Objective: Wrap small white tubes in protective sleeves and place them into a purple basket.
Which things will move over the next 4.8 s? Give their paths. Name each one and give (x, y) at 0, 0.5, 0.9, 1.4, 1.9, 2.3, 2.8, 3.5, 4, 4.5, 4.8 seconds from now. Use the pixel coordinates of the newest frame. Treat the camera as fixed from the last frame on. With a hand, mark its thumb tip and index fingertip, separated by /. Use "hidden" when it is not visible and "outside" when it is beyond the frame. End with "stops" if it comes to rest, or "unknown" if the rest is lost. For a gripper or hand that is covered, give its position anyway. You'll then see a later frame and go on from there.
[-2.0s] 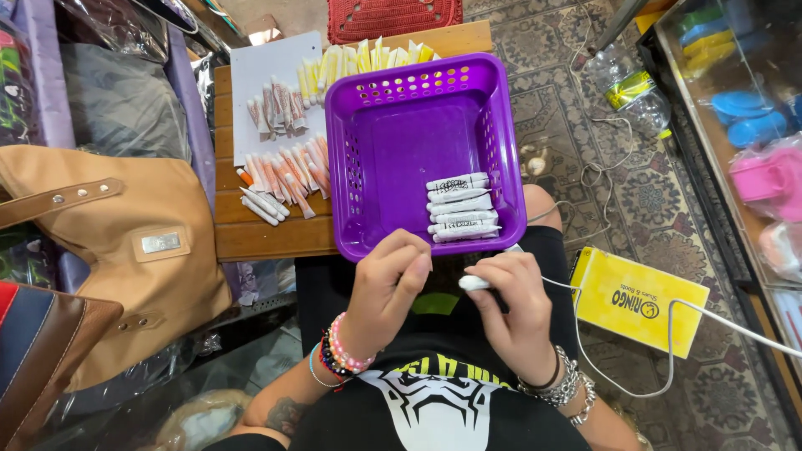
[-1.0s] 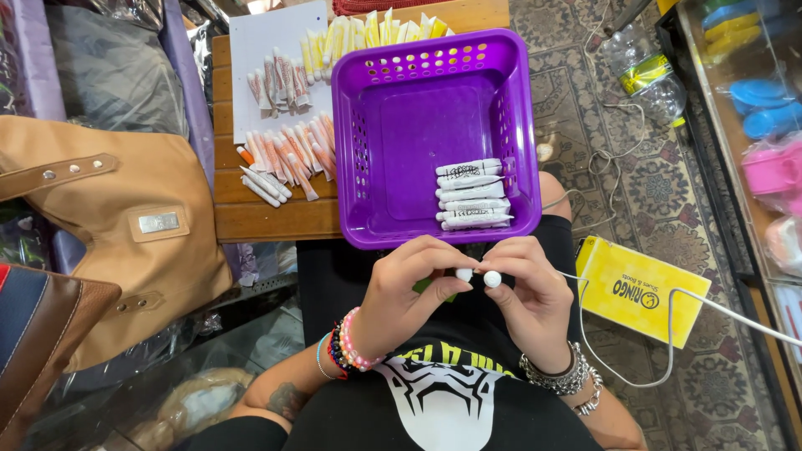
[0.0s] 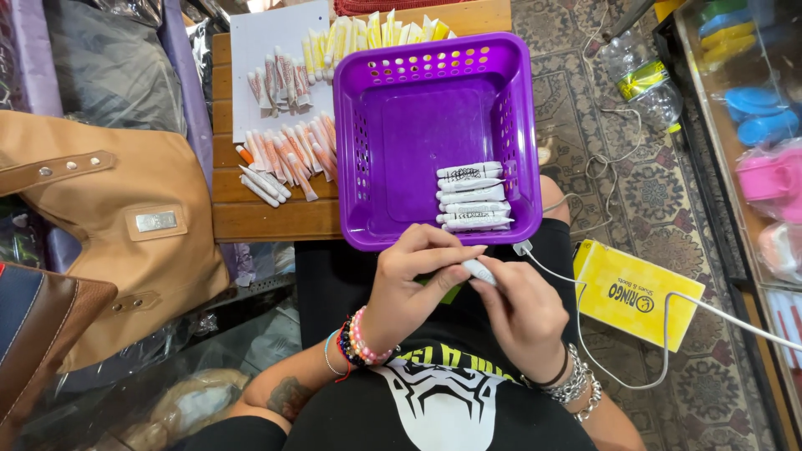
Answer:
small white tube: (480, 272) (466, 271) (480, 285) (483, 223) (471, 227) stops
small white tube: (259, 192) (259, 192) (259, 192) (259, 192) (259, 192) (259, 192) (247, 193) (436, 269) (438, 272) (447, 271) (460, 261)
left hand: (466, 266)/(478, 247) (461, 251)/(437, 275) (466, 263)/(452, 270) (460, 219)/(449, 212) (256, 172)/(250, 180) (263, 187)/(265, 211) (252, 195)/(250, 207) (418, 263)/(425, 248) (427, 262)/(403, 270) (443, 273)/(432, 259) (409, 257)/(414, 246)
right hand: (479, 280)/(482, 258) (466, 281)/(477, 269) (467, 288)/(476, 267) (556, 249)/(568, 239) (490, 268)/(495, 248) (457, 275)/(461, 253) (512, 284)/(496, 272) (443, 279)/(430, 266) (447, 281)/(438, 275) (459, 276)/(448, 270) (457, 267)/(450, 259)

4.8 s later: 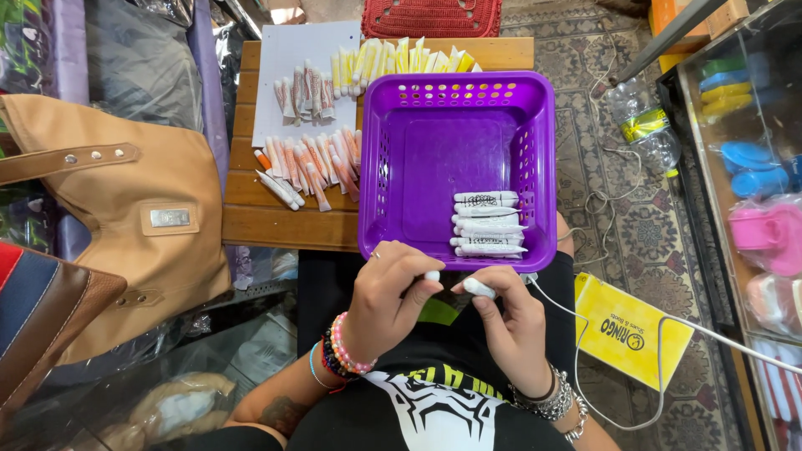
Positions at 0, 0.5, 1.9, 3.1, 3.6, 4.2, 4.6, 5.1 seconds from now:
small white tube: (480, 288) (492, 298) (485, 306) (474, 306) (474, 297) (479, 308) (470, 291) (478, 296)
left hand: (435, 281)/(439, 270) (463, 296)/(463, 284) (462, 303)/(461, 291) (459, 295)/(469, 289) (459, 287)/(461, 278) (471, 294)/(473, 287) (460, 279)/(465, 271) (466, 286)/(473, 279)
right hand: (477, 295)/(469, 285) (496, 300)/(473, 292) (481, 310)/(476, 295) (479, 320)/(484, 296) (477, 302)/(482, 282) (487, 297)/(465, 310) (470, 293)/(479, 276) (484, 298)/(470, 303)

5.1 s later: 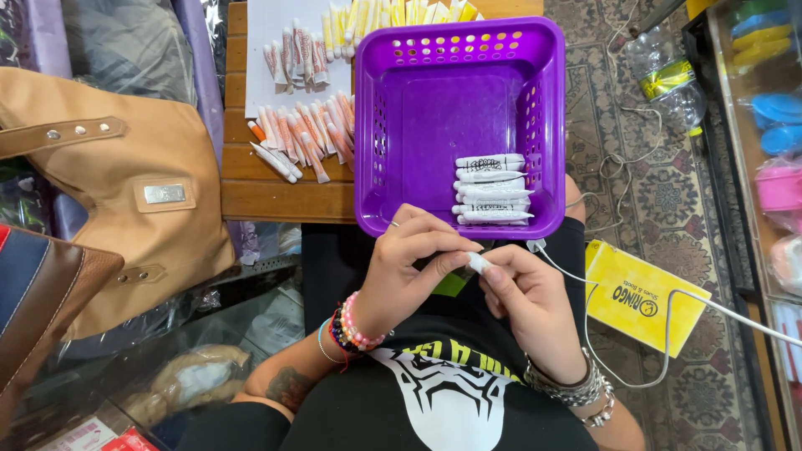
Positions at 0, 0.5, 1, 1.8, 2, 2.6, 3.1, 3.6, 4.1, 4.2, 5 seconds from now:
purple plastic basket: (460, 128) (460, 128) (460, 128) (460, 128) (460, 128) (460, 128) (458, 136) (465, 145) (467, 140) (468, 139) (432, 140)
small white tube: (481, 264) (484, 271) (473, 272) (484, 266) (492, 261) (525, 254) (513, 182) (498, 163) (490, 177) (490, 177) hidden
left hand: (468, 254)/(476, 246) (462, 244)/(468, 250) (464, 255)/(469, 259) (454, 259)/(458, 237) (446, 253)/(455, 246) (421, 275)/(440, 281) (419, 217)/(428, 216) (402, 217)/(411, 216) (394, 222)/(400, 221) (391, 223)/(397, 222) (284, 193)/(288, 193)
right hand: (488, 266)/(474, 272) (476, 278)/(463, 262) (486, 272)/(464, 277) (492, 270)/(473, 266) (503, 268)/(483, 262) (538, 247)/(503, 253) (518, 194)/(523, 174) (510, 179)/(511, 157) (526, 163)/(516, 135) (528, 166)/(515, 139) (485, 201)/(472, 192)

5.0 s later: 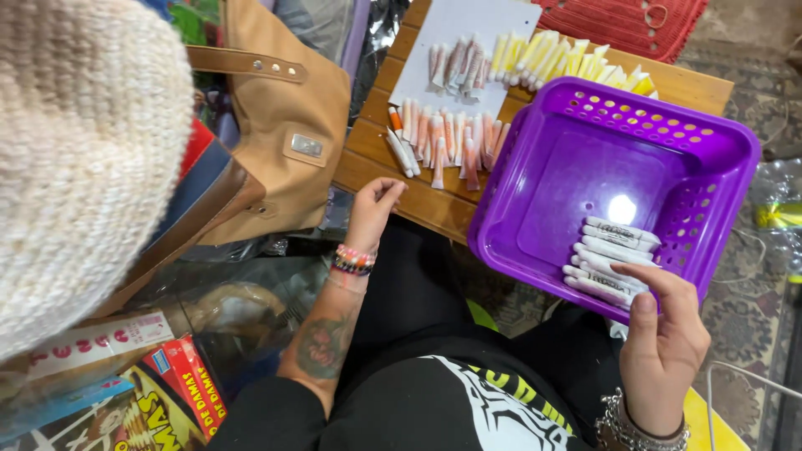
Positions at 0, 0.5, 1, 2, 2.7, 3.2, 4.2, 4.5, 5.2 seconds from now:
small white tube: (409, 154) (409, 154) (409, 154) (406, 153) (498, 280) (524, 316) (571, 325) (584, 319) (591, 330)
left hand: (401, 185)/(404, 187) (377, 215)/(385, 208) (380, 194)/(393, 187) (420, 156)/(397, 175) (469, 260)/(478, 251) (521, 306)/(511, 301) (569, 315)/(541, 313) (564, 314)/(583, 305) (565, 307)/(599, 312)
right hand: (647, 292)/(624, 273) (522, 323)/(511, 309) (497, 323)/(487, 308) (497, 326)/(487, 310) (523, 318)/(529, 279) (533, 320)/(509, 327) (570, 334)/(562, 322) (591, 328)/(576, 315) (577, 324)/(574, 305)

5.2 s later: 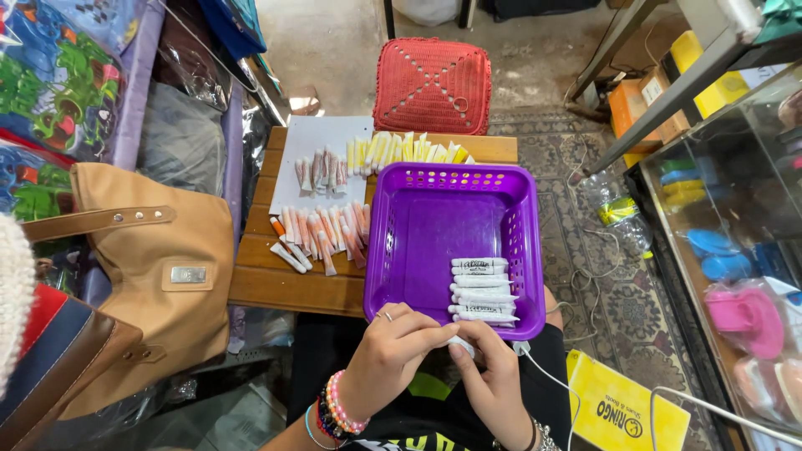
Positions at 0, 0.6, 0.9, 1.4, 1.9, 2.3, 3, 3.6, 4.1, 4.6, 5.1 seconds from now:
small white tube: (461, 345) (475, 334) (472, 352) (470, 350) (486, 346) (491, 349) (476, 355) (475, 352) (492, 360) (472, 357) (476, 359)
left hand: (435, 333)/(457, 327) (87, 171)/(80, 168) (448, 345)/(472, 337) (430, 332)/(434, 325) (403, 301)/(409, 297) (418, 294)/(422, 290) (467, 348)/(469, 336) (460, 343)/(459, 335) (447, 341)/(457, 348) (462, 353)/(461, 348) (462, 343)/(466, 339)
right hand: (454, 345)/(450, 330) (474, 337)/(465, 333) (478, 354)/(464, 335) (460, 350)/(453, 341) (479, 344)/(473, 331) (482, 346)/(481, 334) (477, 358)/(472, 338) (474, 350)/(476, 335) (479, 359)/(493, 349) (467, 356)/(477, 346) (473, 357)/(470, 340)

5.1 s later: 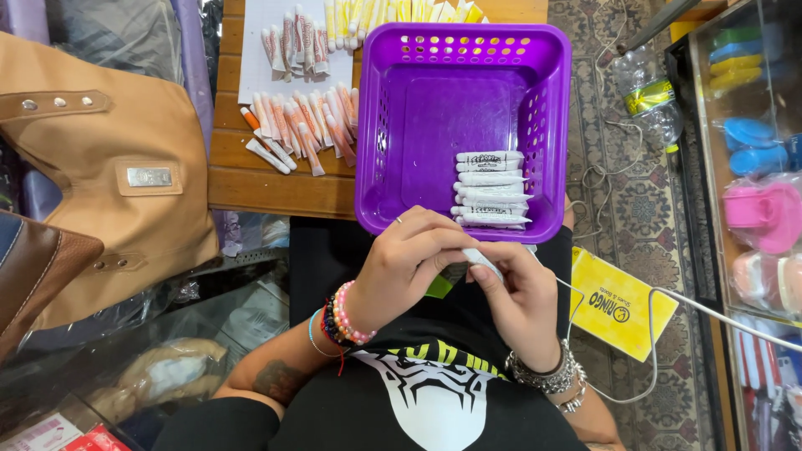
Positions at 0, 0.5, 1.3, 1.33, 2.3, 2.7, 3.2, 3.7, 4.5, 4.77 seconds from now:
small white tube: (482, 263) (456, 277) (528, 209) (521, 206) (495, 214) stops
small white tube: (267, 157) (267, 157) (267, 157) (267, 157) (267, 157) (267, 157) (245, 153) (399, 244) (454, 258) (465, 256)
left hand: (469, 249)/(474, 245) (446, 267)/(430, 271) (438, 155)/(422, 159) (438, 157)/(424, 159) (360, 259)/(371, 249) (272, 158)/(268, 176) (263, 168)/(250, 184) (379, 239)/(391, 227) (451, 250)/(429, 260) (463, 257)/(449, 253)
right hand: (480, 262)/(478, 245) (450, 284)/(444, 277) (519, 202)/(526, 188) (517, 200)/(523, 185) (512, 212)/(517, 199) (576, 216)/(601, 192) (564, 218)/(559, 212) (402, 258)/(393, 219) (465, 259)/(461, 246) (478, 268)/(466, 253)

